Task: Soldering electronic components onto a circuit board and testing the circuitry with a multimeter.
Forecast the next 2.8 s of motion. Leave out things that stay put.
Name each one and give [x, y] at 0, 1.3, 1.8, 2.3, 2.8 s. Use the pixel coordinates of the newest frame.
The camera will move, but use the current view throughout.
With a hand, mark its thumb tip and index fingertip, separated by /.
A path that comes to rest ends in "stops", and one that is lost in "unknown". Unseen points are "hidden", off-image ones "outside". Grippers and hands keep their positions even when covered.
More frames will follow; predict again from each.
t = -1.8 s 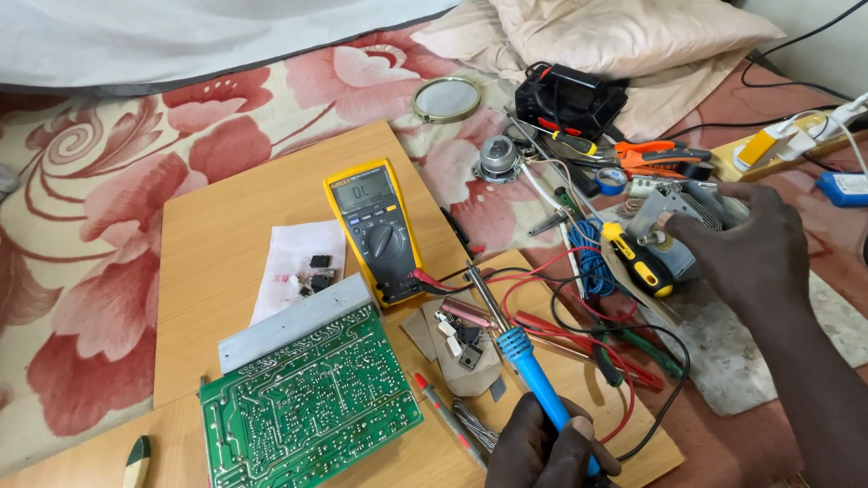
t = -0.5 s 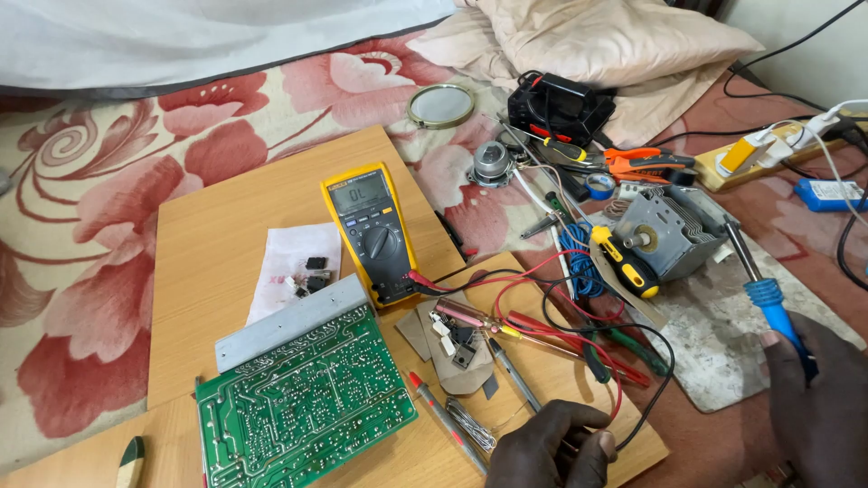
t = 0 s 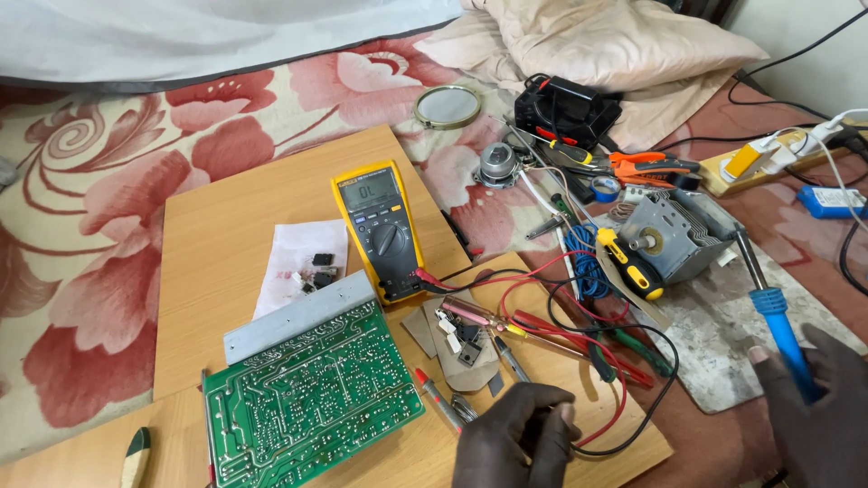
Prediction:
green circuit board with heatsink: [311, 386] [311, 386] [315, 398] [259, 369] [289, 346]
left hand: [566, 405]/[576, 409] [189, 407]/[208, 376] [224, 422]/[239, 385] [164, 407]/[183, 384] [178, 428]/[198, 393]
right hand: [761, 348]/[809, 328] [407, 321]/[395, 301] [398, 327]/[369, 286] [382, 321]/[366, 289] [386, 354]/[392, 380]

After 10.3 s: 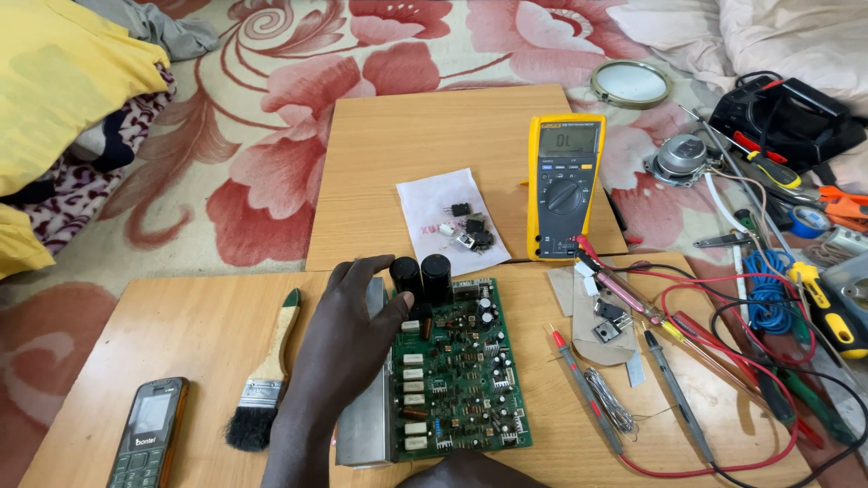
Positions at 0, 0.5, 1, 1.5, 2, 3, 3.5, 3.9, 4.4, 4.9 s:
keypad mobile phone: [148, 436] [148, 436] [148, 436] [148, 436] [171, 391] [182, 380] stops
left hand: [404, 294]/[393, 260] [404, 294]/[393, 261] [378, 308]/[369, 271] [218, 422]/[117, 410] [196, 409]/[188, 415] [194, 411]/[190, 395] [305, 346]/[286, 336] [327, 344]/[313, 331] [330, 337]/[336, 331] [360, 315]/[366, 305]

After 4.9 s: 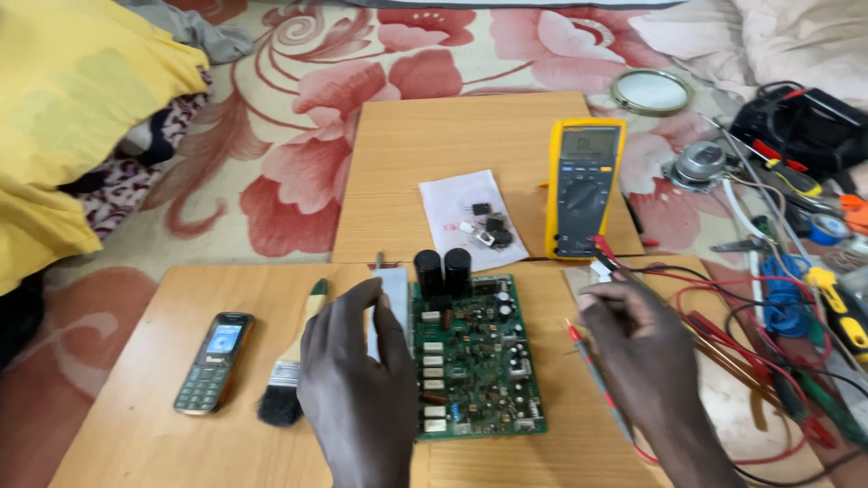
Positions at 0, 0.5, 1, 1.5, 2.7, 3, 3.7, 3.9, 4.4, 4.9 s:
green circuit board with heatsink: [461, 359] [461, 359] [461, 359] [461, 359] [454, 291] [458, 286] [461, 285] [461, 285] [456, 282] [456, 280]
left hand: [379, 303]/[384, 294] [468, 297]/[465, 268] [453, 285]/[459, 264] [434, 296]/[382, 260] [407, 278]/[355, 252] [403, 278]/[357, 251] [409, 289]/[365, 248] [415, 278]/[369, 244] [398, 288]/[361, 244] [400, 288]/[361, 247]
right hand: [586, 304]/[583, 297] [550, 333]/[531, 317] [555, 331]/[543, 320] [545, 340]/[535, 326] [539, 327]/[537, 299] [544, 323]/[541, 295] [546, 324]/[545, 294] [546, 323]/[545, 295] [552, 317]/[545, 286] [555, 311]/[545, 276]

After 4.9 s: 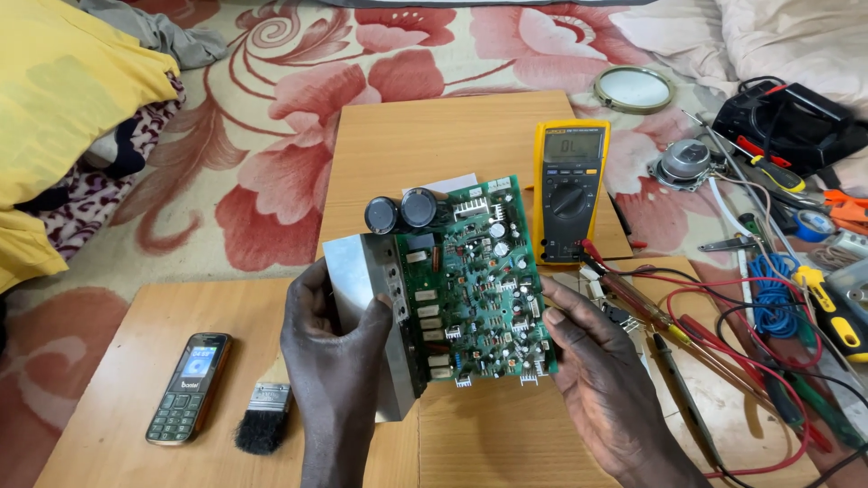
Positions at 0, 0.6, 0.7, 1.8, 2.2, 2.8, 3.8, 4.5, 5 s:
green circuit board with heatsink: [445, 290] [446, 292] [447, 292] [446, 310] [437, 339] [436, 360] stops
left hand: [384, 302]/[343, 259] [366, 286]/[342, 260] [362, 287]/[341, 263] [397, 311]/[355, 260] [383, 319]/[362, 275] [386, 328]/[363, 292] [392, 313]/[365, 293] [392, 310]/[355, 289] [391, 312]/[352, 287]
right hand: [548, 319]/[537, 282] [548, 318]/[539, 279] [550, 318]/[540, 280] [537, 331]/[533, 298] [521, 348]/[512, 321] [518, 356]/[507, 347] [653, 294]/[643, 274] [642, 298]/[620, 285] [654, 289]/[636, 271]

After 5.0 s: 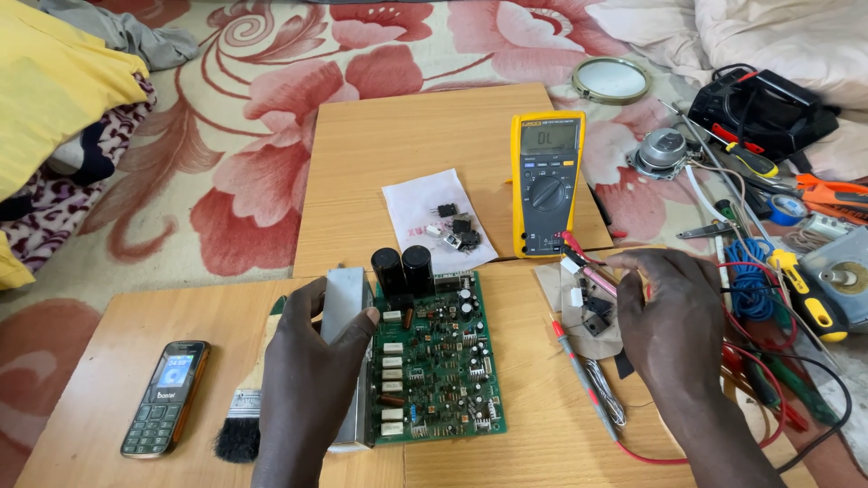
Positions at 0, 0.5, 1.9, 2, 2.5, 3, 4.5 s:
small black transistor with metal tab: [595, 324] [595, 324] hidden hidden [518, 319] [503, 316] [613, 263]
left hand: [371, 311]/[332, 287] [369, 310]/[327, 285] [481, 318]/[483, 302] [495, 323]/[496, 306] [507, 326]/[512, 343] [499, 326]/[513, 344] [458, 316]/[476, 321]
right hand: [634, 277]/[616, 260] [651, 282]/[622, 259] [586, 301]/[589, 290] [585, 293]/[590, 280] [527, 320]/[517, 309] [518, 319]/[498, 304] [610, 274]/[612, 256]

